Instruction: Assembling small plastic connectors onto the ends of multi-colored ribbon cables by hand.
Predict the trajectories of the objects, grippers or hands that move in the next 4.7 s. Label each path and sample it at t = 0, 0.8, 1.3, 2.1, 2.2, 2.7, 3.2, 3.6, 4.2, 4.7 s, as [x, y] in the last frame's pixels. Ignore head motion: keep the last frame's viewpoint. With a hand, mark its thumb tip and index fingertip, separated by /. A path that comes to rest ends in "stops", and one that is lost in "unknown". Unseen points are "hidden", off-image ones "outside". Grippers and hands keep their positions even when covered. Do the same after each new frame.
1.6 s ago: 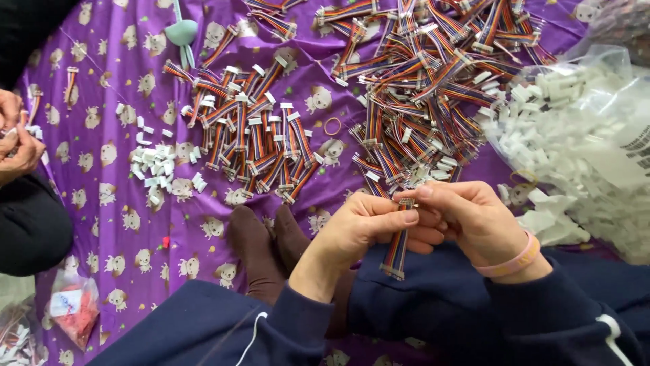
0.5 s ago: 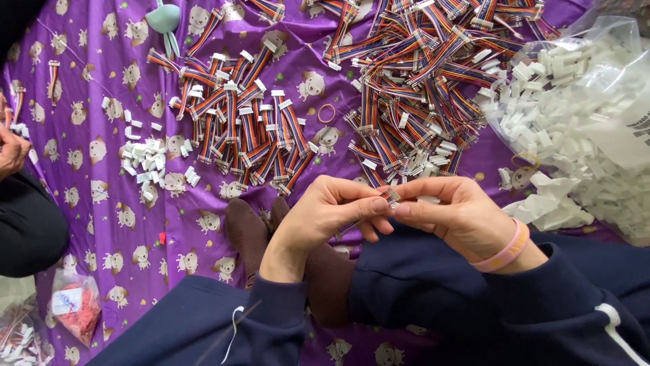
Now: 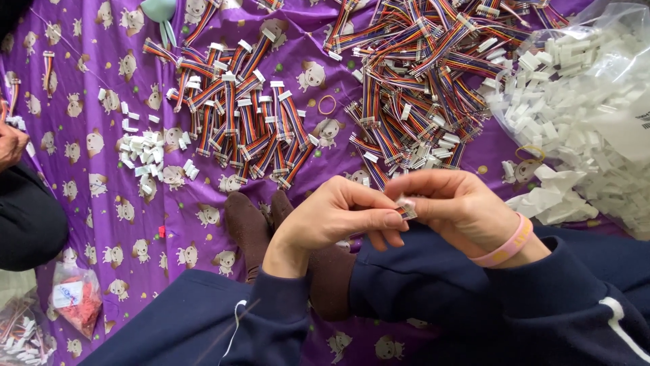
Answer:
left hand: [396, 222]/[405, 221] [381, 217]/[388, 221] [383, 216]/[387, 221] [382, 211]/[387, 220] [382, 210]/[387, 220] [390, 210]/[391, 214] [381, 205]/[389, 211] [386, 203]/[390, 210] [395, 199]/[401, 205] [386, 203]/[385, 211]
right hand: [403, 207]/[392, 185] [413, 204]/[399, 190] [411, 200]/[398, 188] [404, 207]/[401, 189] [402, 206]/[399, 189] [402, 209]/[398, 192] [406, 206]/[398, 192] [409, 203]/[402, 191] [410, 197]/[407, 184] [408, 205]/[403, 192]

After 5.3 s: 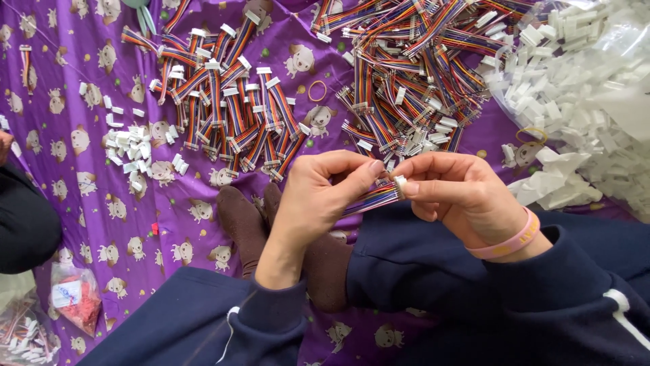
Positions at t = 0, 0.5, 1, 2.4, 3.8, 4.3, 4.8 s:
multi-colored ribbon cable: [370, 200] [375, 196] [386, 192] [379, 197] [386, 189] [387, 169] [386, 168]
white plastic connector: [400, 186] [402, 183] [403, 183] [396, 183] [400, 179] [411, 166] [409, 169]
left hand: [376, 172]/[384, 181] [380, 172]/[381, 181] [388, 174]/[383, 184] [383, 190]/[384, 198] [387, 179]/[387, 186] [392, 180]/[377, 179] [386, 177]/[376, 182]
right hand: [405, 190]/[399, 173] [408, 189]/[400, 172] [405, 189]/[401, 173] [403, 192]/[397, 176] [408, 185]/[403, 172] [419, 173]/[414, 156] [420, 175]/[413, 158]

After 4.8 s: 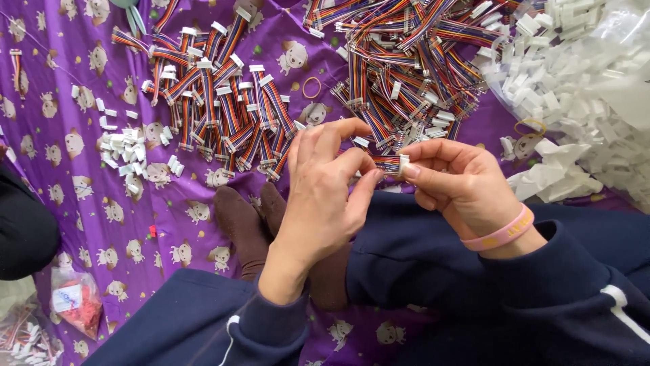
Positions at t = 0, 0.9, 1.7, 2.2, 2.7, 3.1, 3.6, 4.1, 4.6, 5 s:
multi-colored ribbon cable: [381, 166] [385, 167] [262, 96] stops
white plastic connector: [403, 166] [400, 167] [288, 85] stops
multi-colored ribbon cable: [358, 143] [358, 143] [358, 143] [374, 126] [364, 109] [366, 110] [373, 113] [357, 113] [355, 146] [371, 205]
multi-colored ribbon cable: hidden hidden hidden [378, 74] [347, 68] [340, 79] [362, 90] [357, 95] [351, 100] [375, 105]
left hand: [379, 176]/[368, 181] [384, 180]/[380, 182] [350, 162]/[339, 167] [348, 159]/[345, 179] [352, 143]/[369, 135] [363, 144]/[377, 141] [377, 140]/[389, 143] [358, 134]/[373, 134] [348, 139]/[368, 135] [376, 172]/[397, 169]
right hand: [413, 172]/[406, 155] [409, 175]/[402, 160] [387, 164]/[381, 169] [399, 140]/[387, 146] [398, 143]/[388, 147] [402, 146]/[398, 145] [408, 144]/[401, 143] [394, 150]/[391, 149] [389, 187]/[385, 192] [415, 156]/[399, 108]

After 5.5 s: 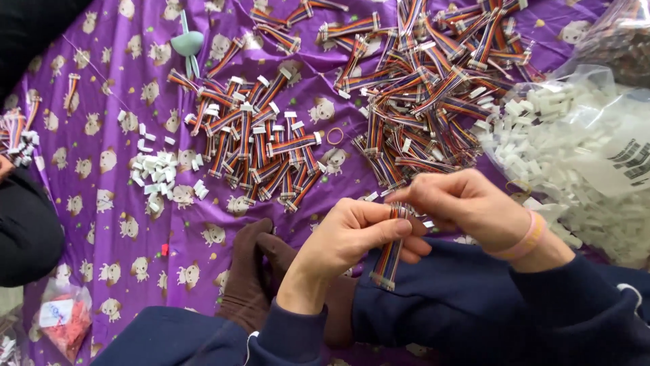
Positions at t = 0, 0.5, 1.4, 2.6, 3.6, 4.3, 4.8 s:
multi-colored ribbon cable: [391, 247] [390, 254] [386, 250] [381, 232] [385, 228] [391, 226] [374, 239]
white plastic connector: hidden hidden hidden hidden [407, 224] [393, 218] [398, 227]
left hand: [406, 227]/[419, 229] [408, 231]/[418, 233] [408, 229]/[413, 236] [401, 212]/[404, 214] [387, 231]/[392, 238] [390, 232]/[400, 234] [380, 237]/[382, 248]
right hand: [417, 190]/[398, 208] [401, 211]/[398, 212] [406, 205]/[398, 217] [415, 192]/[400, 198] [408, 227]/[386, 205] stops

